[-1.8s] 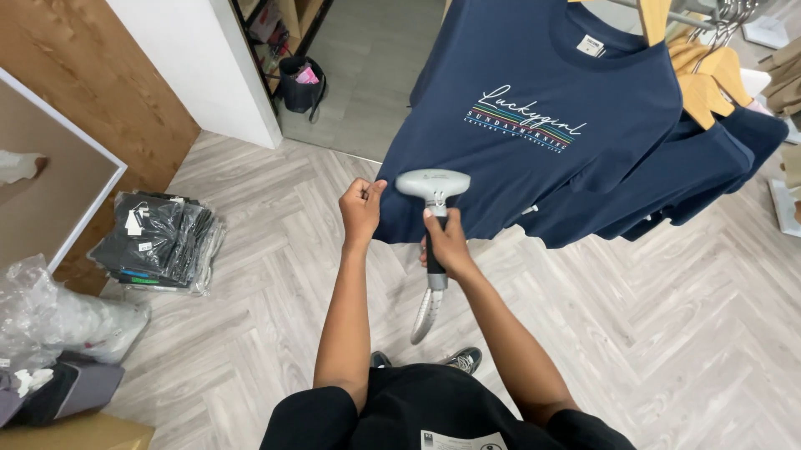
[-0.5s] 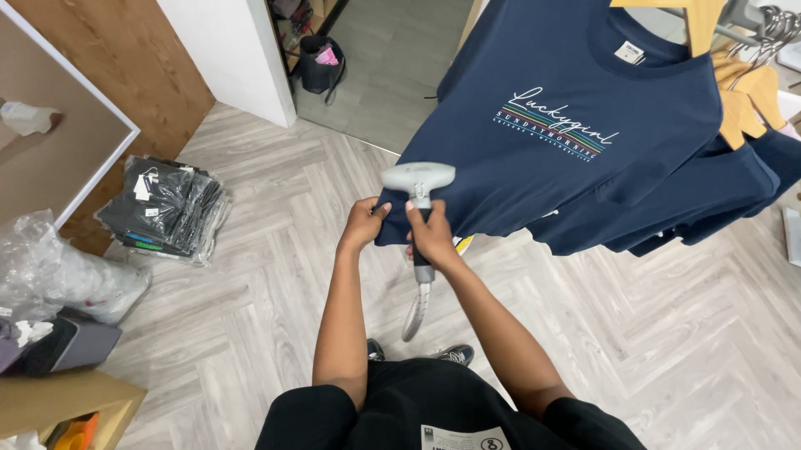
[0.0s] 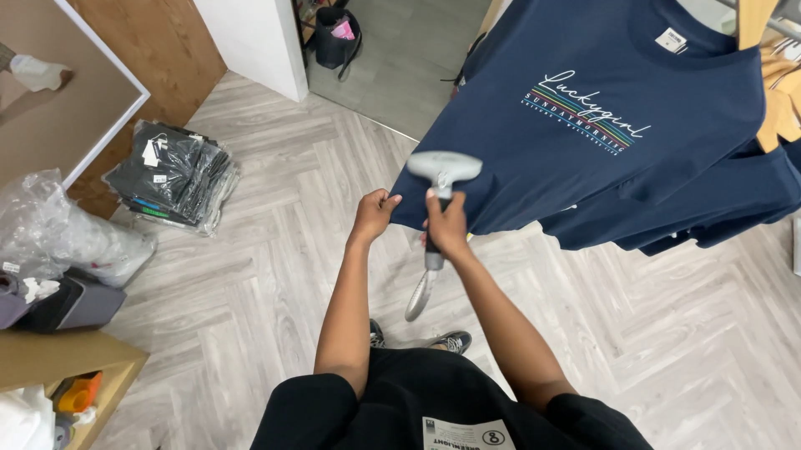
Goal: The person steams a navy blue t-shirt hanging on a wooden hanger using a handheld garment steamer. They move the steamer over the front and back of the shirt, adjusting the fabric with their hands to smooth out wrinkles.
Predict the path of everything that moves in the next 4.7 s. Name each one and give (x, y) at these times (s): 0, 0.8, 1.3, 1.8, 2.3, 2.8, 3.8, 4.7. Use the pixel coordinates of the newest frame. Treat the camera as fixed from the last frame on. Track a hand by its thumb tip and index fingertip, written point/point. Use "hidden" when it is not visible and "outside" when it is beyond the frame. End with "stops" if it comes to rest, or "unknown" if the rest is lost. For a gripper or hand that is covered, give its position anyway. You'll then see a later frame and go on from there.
grey handheld garment steamer: (443, 185) (438, 197) (427, 214) (460, 182) (503, 163) (498, 165) (446, 202) (508, 174)
navy Luckygirl t-shirt: (588, 119) (585, 120) (584, 117) (560, 114) (549, 107) (549, 109) (540, 108) (588, 112)
left hand: (395, 196)/(392, 207) (385, 209)/(386, 213) (373, 201)/(380, 206) (344, 178)/(351, 174) (316, 175)/(322, 170) (311, 174)/(318, 169) (301, 165)/(307, 161) (454, 233)/(446, 188)
right hand: (431, 192)/(441, 199) (429, 202)/(438, 209) (418, 219)/(426, 225) (449, 187)/(456, 195) (491, 170)/(497, 178) (486, 174)/(494, 179) (435, 215)/(449, 214) (497, 192)/(499, 197)

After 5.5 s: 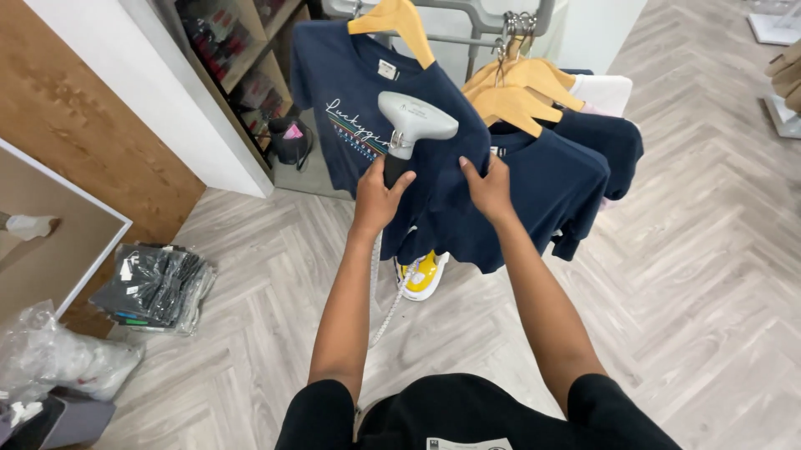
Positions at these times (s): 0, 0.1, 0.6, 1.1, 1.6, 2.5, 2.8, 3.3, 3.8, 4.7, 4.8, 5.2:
grey handheld garment steamer: (407, 135) (421, 135) (434, 159) (472, 198) (478, 212) (478, 192) (487, 215) (487, 190) (493, 200) (473, 202) (476, 207) (476, 232)
navy Luckygirl t-shirt: (388, 138) (392, 138) (413, 138) (398, 145) (394, 145) (412, 155) (421, 156) (440, 153) (446, 149) (445, 154) stops
left hand: (414, 169)/(390, 156) (426, 169)/(404, 159) (441, 194)/(421, 187) (465, 232)/(449, 215) (462, 244)/(456, 226) (467, 225)/(454, 207) (478, 249)/(465, 229) (485, 223)/(467, 209) (494, 230)/(473, 219) (470, 232)/(452, 217) (470, 239)/(454, 223) (465, 260)/(453, 241)
right hand: (462, 156)/(468, 160) (468, 176)/(468, 180) (541, 205)/(530, 213) (520, 223)/(527, 230) (541, 239)/(537, 237) (591, 244)/(576, 240) (611, 225)/(592, 222) (645, 205)/(626, 199) (653, 183)/(635, 182) (526, 197)/(530, 202) (534, 209)/(536, 215) (539, 231)/(541, 234)

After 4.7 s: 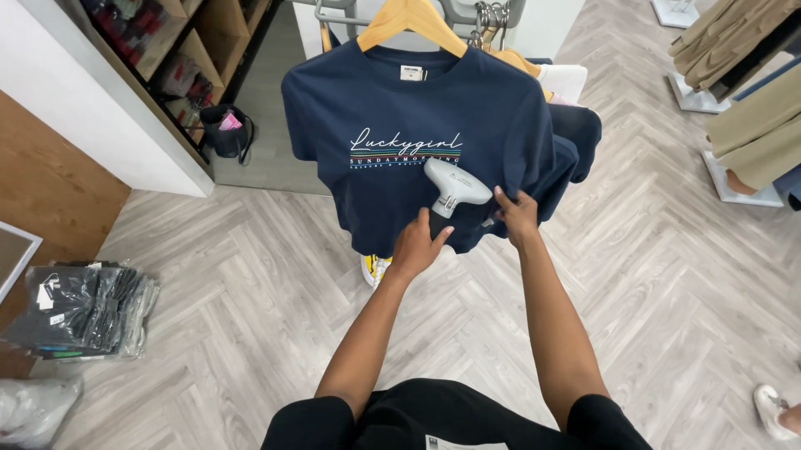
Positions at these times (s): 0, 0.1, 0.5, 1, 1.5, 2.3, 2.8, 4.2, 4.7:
grey handheld garment steamer: (449, 198) (452, 202) (455, 227) (455, 255) (440, 269) (469, 273) (467, 258) (368, 262) (305, 230)
navy Luckygirl t-shirt: (413, 148) (411, 150) (413, 153) (414, 159) (408, 169) (412, 159) (413, 160) (426, 156) (409, 157)
left hand: (450, 228)/(429, 213) (450, 235)/(431, 219) (448, 256)/(432, 237) (441, 286)/(432, 263) (426, 300)/(416, 277) (458, 303)/(444, 288) (466, 285)/(448, 271) (370, 293)/(358, 282) (312, 266)/(311, 243)
right hand: (495, 187)/(499, 191) (505, 199)/(506, 204) (514, 221)/(516, 223) (519, 245)/(519, 249) (511, 256)/(508, 259) (521, 242)/(520, 244) (521, 230)/(522, 232) (534, 208)/(535, 214) (437, 54)/(461, 9)

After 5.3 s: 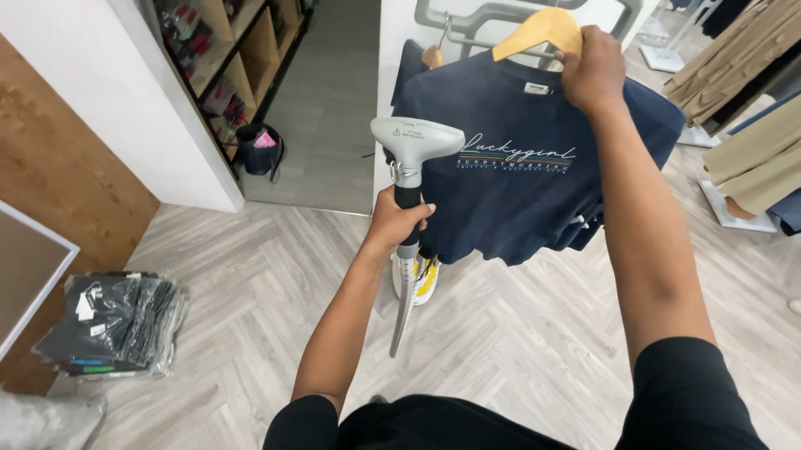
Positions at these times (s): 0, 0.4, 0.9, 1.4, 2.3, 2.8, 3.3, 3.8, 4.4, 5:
grey handheld garment steamer: (411, 162) (445, 125) (481, 112) (511, 72) (527, 153) (474, 163) (409, 152) (344, 135) (470, 86) (524, 81)
navy Luckygirl t-shirt: (519, 162) (517, 161) (541, 152) (562, 214) (561, 285) (499, 300) (421, 309) (495, 248) (523, 148) (563, 118)
wooden hanger: (544, 31) (534, 33) (541, 12) (520, 132) (514, 218) (472, 250) (432, 274) (550, 149) (521, 29) (526, 30)
left hand: (433, 206)/(420, 205) (466, 178)/(456, 172) (508, 156)/(497, 159) (550, 110)/(532, 93) (556, 183)/(515, 171) (496, 192)/(478, 187) (435, 191)/(419, 188) (374, 166)/(366, 170) (487, 111)/(473, 120) (517, 101)/(513, 94)
right hand: (563, 50)/(579, 43) (554, 53)/(568, 50) (568, 38)/(591, 16) (557, 154)/(557, 136) (524, 234)/(522, 222) (483, 235)/(473, 198) (421, 260)/(434, 224) (556, 159)/(579, 116) (514, 41)/outside (528, 124)/(516, 104)

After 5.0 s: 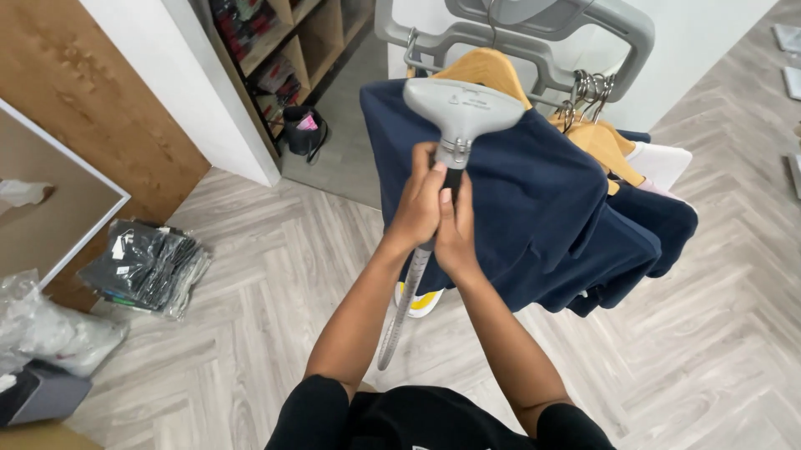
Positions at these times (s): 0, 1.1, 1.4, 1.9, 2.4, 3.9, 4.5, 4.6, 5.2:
grey handheld garment steamer: (457, 138) (421, 150) (370, 171) (328, 166) (298, 178) (313, 155) (388, 153) (368, 162) (395, 164)
navy Luckygirl t-shirt: (501, 188) (447, 187) (440, 183) (428, 183) (416, 184) (399, 184) (393, 180) (395, 182) (404, 186)
left hand: (438, 161)/(445, 149) (344, 135)/(345, 131) (308, 148)/(312, 148) (286, 153)/(283, 159) (265, 154)/(268, 158) (238, 161)/(244, 167) (226, 158)/(233, 162) (224, 159)/(233, 162) (220, 164)/(230, 164)
right hand: (449, 190)/(453, 159) (407, 171)/(413, 170) (358, 190)/(368, 190) (315, 184)/(329, 186) (283, 196)/(300, 199) (303, 174)/(315, 179) (379, 169)/(387, 175) (360, 180)/(366, 186) (390, 181)/(392, 187)

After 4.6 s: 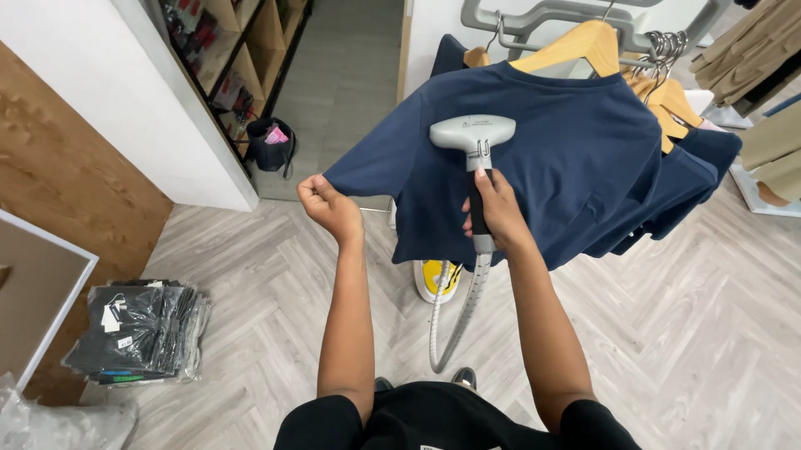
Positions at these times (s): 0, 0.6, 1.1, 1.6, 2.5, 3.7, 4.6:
grey handheld garment steamer: (477, 150) (504, 147) (414, 196) (429, 208) (494, 188) (495, 228) (495, 205)
left hand: (316, 179)/(324, 180) (311, 185)/(318, 184) (314, 183)/(321, 184) (309, 179)/(315, 180) (423, 206)/(419, 193) (402, 277)/(405, 280) (396, 273)/(392, 274)
right hand: (479, 168)/(471, 175) (507, 163)/(497, 170) (419, 216)/(415, 219) (431, 227)/(427, 229) (491, 205)/(487, 211) (500, 246)/(489, 251) (496, 222)/(488, 228)

